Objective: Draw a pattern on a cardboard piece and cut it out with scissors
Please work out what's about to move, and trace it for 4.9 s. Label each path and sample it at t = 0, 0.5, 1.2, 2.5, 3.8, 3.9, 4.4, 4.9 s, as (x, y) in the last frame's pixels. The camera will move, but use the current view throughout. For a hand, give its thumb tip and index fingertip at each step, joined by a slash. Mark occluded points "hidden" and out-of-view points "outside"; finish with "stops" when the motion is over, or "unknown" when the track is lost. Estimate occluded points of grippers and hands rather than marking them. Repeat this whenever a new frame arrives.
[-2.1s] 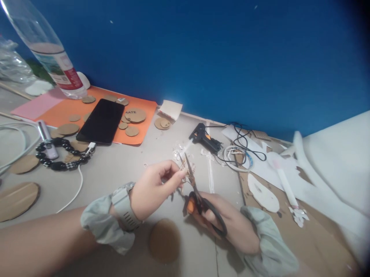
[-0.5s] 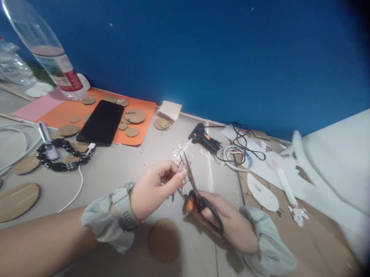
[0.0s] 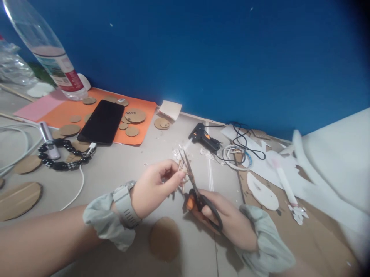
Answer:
black and orange scissors: (196, 193) (222, 177) (219, 185) (223, 181) (220, 180) (220, 180) (221, 182) (206, 193)
small patterned cardboard piece: (182, 172) (189, 183) (194, 193) (194, 191) (194, 192) (194, 191) (194, 192) (187, 170)
left hand: (185, 171)/(179, 182) (184, 175)/(180, 191) (192, 186)/(186, 200) (195, 194)/(191, 203) (187, 187)/(188, 195) (186, 188)/(187, 194) (196, 199)/(192, 211) (189, 176)/(188, 190)
right hand: (201, 207)/(192, 214) (203, 185)/(200, 188) (196, 196)/(201, 199) (202, 187)/(207, 194) (200, 185)/(205, 192) (200, 185)/(205, 193) (201, 188)/(205, 194) (219, 201)/(192, 203)

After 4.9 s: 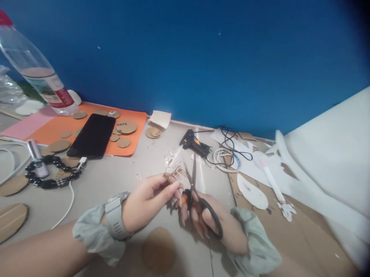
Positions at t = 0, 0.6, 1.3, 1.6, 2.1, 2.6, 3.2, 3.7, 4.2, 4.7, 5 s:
black and orange scissors: (195, 199) (190, 203) (189, 204) (190, 203) (189, 202) (188, 201) (188, 203) (187, 201) (186, 199) stops
right hand: (205, 206)/(184, 210) (192, 214)/(189, 220) (194, 219)/(190, 220) (197, 222)/(190, 220) (192, 215)/(190, 218) (189, 213)/(189, 218) (189, 217)/(186, 218) (188, 213)/(187, 218) (187, 212)/(189, 217) (186, 212)/(190, 217) (184, 210)/(189, 216)

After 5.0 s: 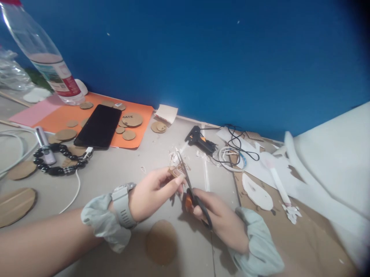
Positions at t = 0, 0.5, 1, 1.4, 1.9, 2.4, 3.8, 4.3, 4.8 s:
left hand: (182, 177)/(181, 191) (182, 178)/(179, 193) (179, 176)/(177, 191) (180, 176)/(176, 191) (178, 176)/(171, 190) (179, 173)/(174, 188) stops

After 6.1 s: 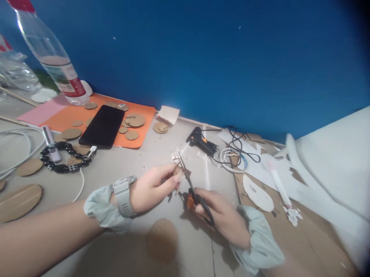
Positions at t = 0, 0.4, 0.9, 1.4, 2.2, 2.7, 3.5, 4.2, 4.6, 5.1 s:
left hand: (182, 174)/(178, 189) (180, 174)/(178, 189) (178, 175)/(177, 189) (178, 170)/(176, 184) (179, 170)/(176, 184) (178, 170)/(176, 184) (176, 167)/(174, 182) (173, 163)/(172, 178) (173, 163)/(173, 177) (174, 161)/(176, 177)

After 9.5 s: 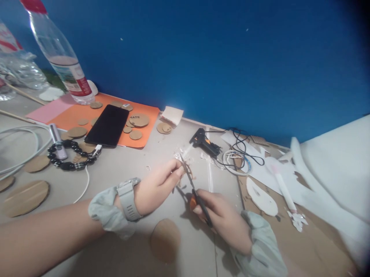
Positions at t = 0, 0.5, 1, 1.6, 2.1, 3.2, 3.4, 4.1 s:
black and orange scissors: (195, 192) (195, 193) (195, 193) (195, 193) (195, 192) (214, 188) (210, 194) (213, 191)
small patterned cardboard piece: (183, 168) (185, 170) (185, 170) (185, 173) (184, 173) (195, 198) (192, 200) (194, 202)
left hand: (182, 169)/(180, 182) (185, 169)/(182, 182) (186, 170)/(182, 183) (187, 173)/(182, 186) (186, 173)/(182, 186) (196, 197)/(193, 204) (192, 195)/(190, 205) (196, 199)/(186, 212)
right hand: (190, 204)/(198, 213) (191, 203)/(199, 212) (190, 203)/(198, 213) (190, 204)/(197, 212) (189, 203)/(199, 213) (194, 195)/(198, 197) (192, 200)/(196, 203) (194, 200)/(197, 202)

